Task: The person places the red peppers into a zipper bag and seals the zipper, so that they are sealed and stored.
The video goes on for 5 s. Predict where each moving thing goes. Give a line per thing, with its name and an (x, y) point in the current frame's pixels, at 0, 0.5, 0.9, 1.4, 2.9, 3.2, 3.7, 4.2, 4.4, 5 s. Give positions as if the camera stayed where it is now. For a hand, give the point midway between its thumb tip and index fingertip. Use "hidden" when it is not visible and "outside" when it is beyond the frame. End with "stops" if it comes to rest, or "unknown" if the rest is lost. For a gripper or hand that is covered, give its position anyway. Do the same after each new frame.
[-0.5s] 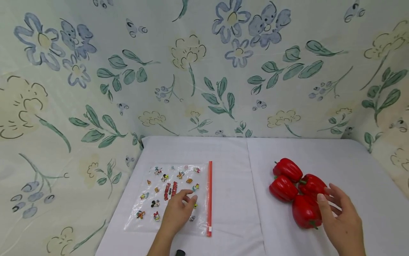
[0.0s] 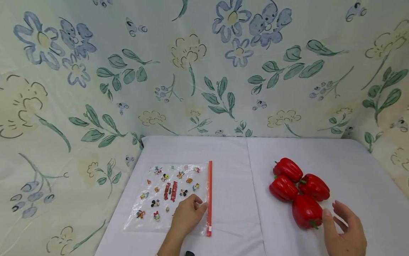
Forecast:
red bell pepper: (307, 211) (307, 211) (308, 211) (309, 211) (311, 209) (310, 207) (298, 197) (285, 189) (279, 187) (256, 185)
left hand: (208, 205) (211, 211) (210, 212) (208, 211) (204, 203) (203, 202) (201, 199) (200, 196) stops
right hand: (340, 207) (331, 211) (322, 214) (320, 215) (325, 211) (323, 208) (310, 197) (295, 191) (288, 189) (263, 185)

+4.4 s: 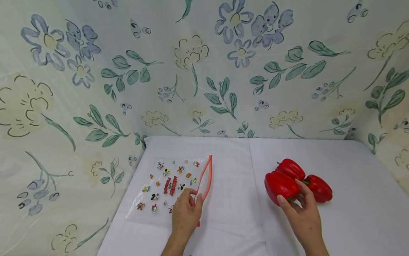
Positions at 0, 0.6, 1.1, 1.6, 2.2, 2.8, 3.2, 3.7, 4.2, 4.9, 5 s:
red bell pepper: (281, 187) (258, 185) (239, 184) (221, 187) (212, 188) (210, 187) (206, 190) (197, 190) stops
right hand: (290, 189) (266, 185) (246, 185) (228, 188) (220, 188) (216, 188) (214, 188) (209, 189) (220, 190) (277, 181) (285, 182)

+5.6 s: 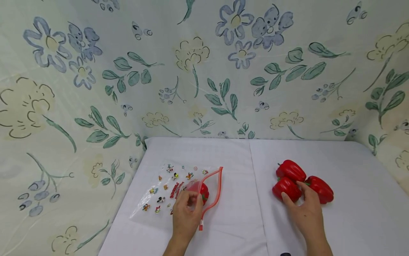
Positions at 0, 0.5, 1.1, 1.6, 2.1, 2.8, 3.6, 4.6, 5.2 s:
red bell pepper: (286, 189) (286, 189) (285, 189) (283, 190) (281, 189) (277, 185) (264, 184) (249, 186) (239, 189)
right hand: (297, 191) (294, 189) (293, 188) (293, 189) (293, 184) (289, 186) (276, 189) (258, 191) (248, 193)

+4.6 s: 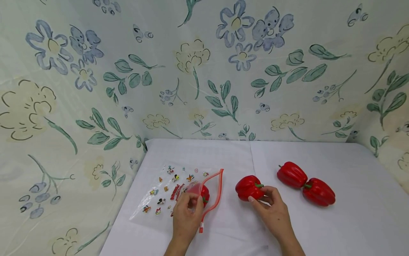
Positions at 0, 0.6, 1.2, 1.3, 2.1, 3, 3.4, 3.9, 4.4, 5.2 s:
red bell pepper: (249, 188) (239, 191) (231, 192) (230, 193) (213, 197) (207, 191) (204, 189) (203, 189) (199, 188) (199, 188)
right hand: (259, 193) (249, 195) (239, 193) (237, 194) (220, 202) (214, 195) (213, 193) (213, 196) (212, 196) (220, 195)

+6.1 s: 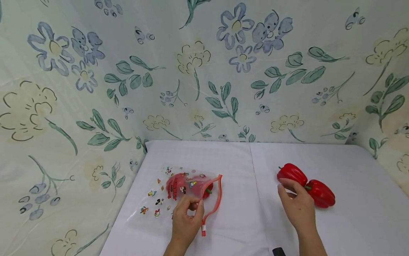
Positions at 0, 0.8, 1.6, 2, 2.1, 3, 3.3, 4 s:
red bell pepper: (320, 193) (319, 193) (318, 193) (318, 195) (318, 196) (321, 198) (318, 194) (306, 191)
right hand: (285, 184) (330, 190) (328, 193) (328, 195) (328, 195) (332, 197) (330, 193) (317, 189)

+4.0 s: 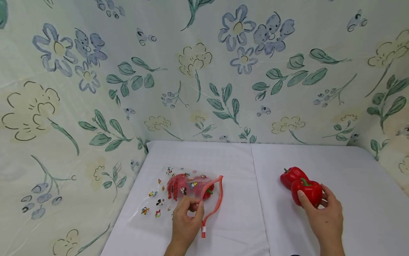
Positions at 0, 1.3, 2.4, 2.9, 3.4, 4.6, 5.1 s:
red bell pepper: (307, 193) (274, 190) (258, 193) (245, 195) (234, 199) (214, 201) (213, 200)
right hand: (318, 191) (282, 192) (265, 193) (252, 196) (240, 199) (219, 202) (216, 201)

